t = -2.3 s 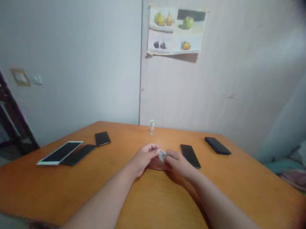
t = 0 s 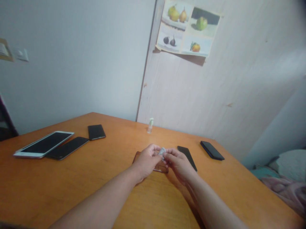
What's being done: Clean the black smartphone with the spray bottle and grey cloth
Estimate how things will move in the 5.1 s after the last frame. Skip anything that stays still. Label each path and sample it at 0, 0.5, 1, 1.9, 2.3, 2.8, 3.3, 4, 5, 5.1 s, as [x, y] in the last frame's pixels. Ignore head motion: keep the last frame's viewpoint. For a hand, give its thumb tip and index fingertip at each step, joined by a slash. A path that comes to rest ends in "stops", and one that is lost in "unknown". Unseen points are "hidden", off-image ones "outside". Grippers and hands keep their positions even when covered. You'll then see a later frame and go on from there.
translucent brown phone case: [155, 167] [155, 167] [155, 167] [155, 167] [155, 167] [152, 163] [155, 145] [155, 144] stops
small grey cloth: [163, 153] [162, 155] [160, 156] [159, 153] [168, 150] [171, 150] [175, 147] [176, 147] [173, 146] [174, 145]
left hand: [166, 155]/[163, 152] [163, 155]/[163, 153] [162, 156]/[160, 152] [162, 152]/[157, 151] [156, 148]/[154, 149] [142, 155]/[143, 157] [143, 140]/[144, 143] [143, 139]/[144, 140] [157, 146]/[163, 148] [152, 141]/[163, 147]
right hand: [164, 154]/[164, 155] [167, 149]/[162, 156] [162, 154]/[162, 158] [161, 159]/[158, 152] [168, 151]/[167, 155] [170, 149]/[170, 154] [174, 146]/[173, 148] [177, 145]/[175, 148] [177, 145]/[173, 145] [177, 145]/[174, 146]

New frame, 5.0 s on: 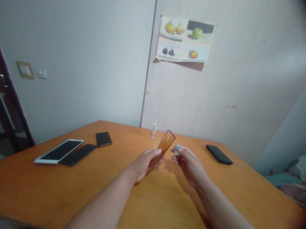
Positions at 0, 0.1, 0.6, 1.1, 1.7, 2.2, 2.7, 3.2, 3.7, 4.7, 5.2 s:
translucent brown phone case: [162, 149] [161, 148] [159, 149] [155, 168] [153, 170] [151, 172] stops
small clear spray bottle: [154, 131] [154, 131] [154, 131] [154, 131] [154, 131] [154, 131] [156, 137] [159, 145] [165, 171] [168, 140] [152, 132]
left hand: [161, 151]/[167, 153] [156, 146]/[166, 152] [152, 143]/[166, 152] [159, 164]/[159, 163] [167, 159]/[172, 156] [139, 146]/[142, 145] stops
right hand: [180, 150]/[176, 150] [180, 149]/[177, 150] [181, 149]/[178, 151] [176, 153]/[176, 156] [166, 159]/[164, 164] [157, 140]/[158, 138] unknown

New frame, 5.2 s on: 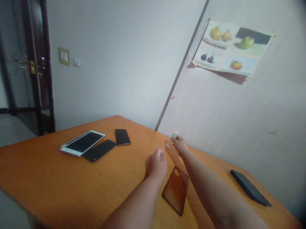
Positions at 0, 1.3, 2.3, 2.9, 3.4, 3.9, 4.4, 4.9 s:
translucent brown phone case: [176, 190] [176, 190] [189, 190] [184, 185] [186, 184] [188, 184] [193, 186] [194, 187]
left hand: [162, 154]/[164, 154] [199, 170]/[198, 158] [183, 220]/[187, 174] [180, 205]/[174, 184] [177, 196]/[179, 182] [177, 196]/[181, 181] [178, 193]/[187, 182] [177, 195]/[189, 181]
right hand: [172, 137]/[172, 138] [196, 179]/[187, 172] [203, 218]/[184, 193] [205, 220]/[190, 202] [203, 219]/[188, 190] [199, 208]/[187, 187] [198, 205]/[186, 184] [202, 204]/[195, 179]

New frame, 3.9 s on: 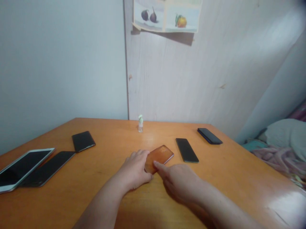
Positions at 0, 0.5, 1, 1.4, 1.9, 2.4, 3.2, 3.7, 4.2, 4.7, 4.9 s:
translucent brown phone case: [157, 159] [160, 159] [161, 160] [158, 160] [157, 160] [155, 162] [155, 163] [156, 163] [157, 157] [157, 163] [154, 165]
small grey cloth: hidden hidden hidden hidden [171, 153] [167, 156] [160, 159] [166, 151] [151, 166] [162, 154] [154, 157]
left hand: [149, 174]/[152, 159] [149, 171]/[156, 158] [148, 173]/[157, 156] [150, 175]/[153, 158] [154, 178]/[149, 160] [152, 177]/[146, 165] [152, 176]/[147, 163] stops
right hand: [167, 174]/[158, 162] [166, 172]/[156, 160] [170, 169]/[164, 152] [173, 166]/[166, 155] [171, 153]/[169, 154] [164, 158]/[161, 157] [162, 160]/[160, 162] [166, 151]/[164, 152] [155, 167]/[151, 171] [164, 155]/[160, 155] [158, 160]/[152, 158]

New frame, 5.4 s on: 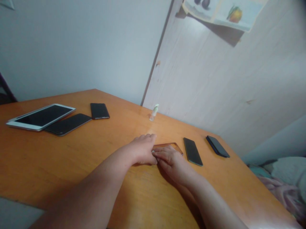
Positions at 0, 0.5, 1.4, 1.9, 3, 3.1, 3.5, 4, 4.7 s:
translucent brown phone case: [167, 147] [164, 152] [166, 152] [165, 150] [162, 150] [160, 150] [172, 149] [171, 149] [169, 151]
small grey cloth: [154, 151] [174, 151] [176, 153] [182, 150] [172, 143] [168, 142] [156, 148] [160, 148] [164, 155]
left hand: [155, 161]/[156, 140] [156, 163]/[154, 151] [155, 161]/[154, 152] [155, 161]/[155, 152] [155, 161]/[154, 152] [155, 160]/[155, 150] [155, 158]/[158, 138] [157, 162]/[155, 152] [156, 160]/[158, 156]
right hand: [160, 159]/[149, 158] [178, 156]/[170, 156] [173, 162]/[167, 161] [177, 158]/[172, 158] [164, 155]/[159, 148] [162, 154]/[158, 144] [160, 154]/[153, 144] [164, 160]/[154, 153] [172, 167]/[158, 160]

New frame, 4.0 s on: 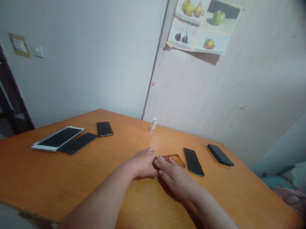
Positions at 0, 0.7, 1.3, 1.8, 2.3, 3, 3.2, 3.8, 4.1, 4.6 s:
small grey cloth: [160, 160] [164, 166] [167, 168] [168, 167] [175, 164] [181, 162] [182, 161] [167, 161] [162, 162] [160, 157]
left hand: [158, 174]/[156, 164] [157, 172]/[159, 168] [156, 169]/[157, 169] [158, 170]/[158, 168] [158, 173]/[157, 167] [157, 172]/[157, 167] [157, 172]/[157, 167] [158, 173]/[157, 166] [159, 172]/[156, 167] [157, 171]/[158, 158]
right hand: [164, 172]/[155, 165] [172, 179]/[158, 172] [174, 183]/[161, 181] [171, 180]/[162, 178] [176, 173]/[173, 174] [179, 169]/[175, 172] [181, 169]/[178, 171] [168, 172]/[162, 172] [164, 171]/[158, 170] [161, 166]/[154, 160]

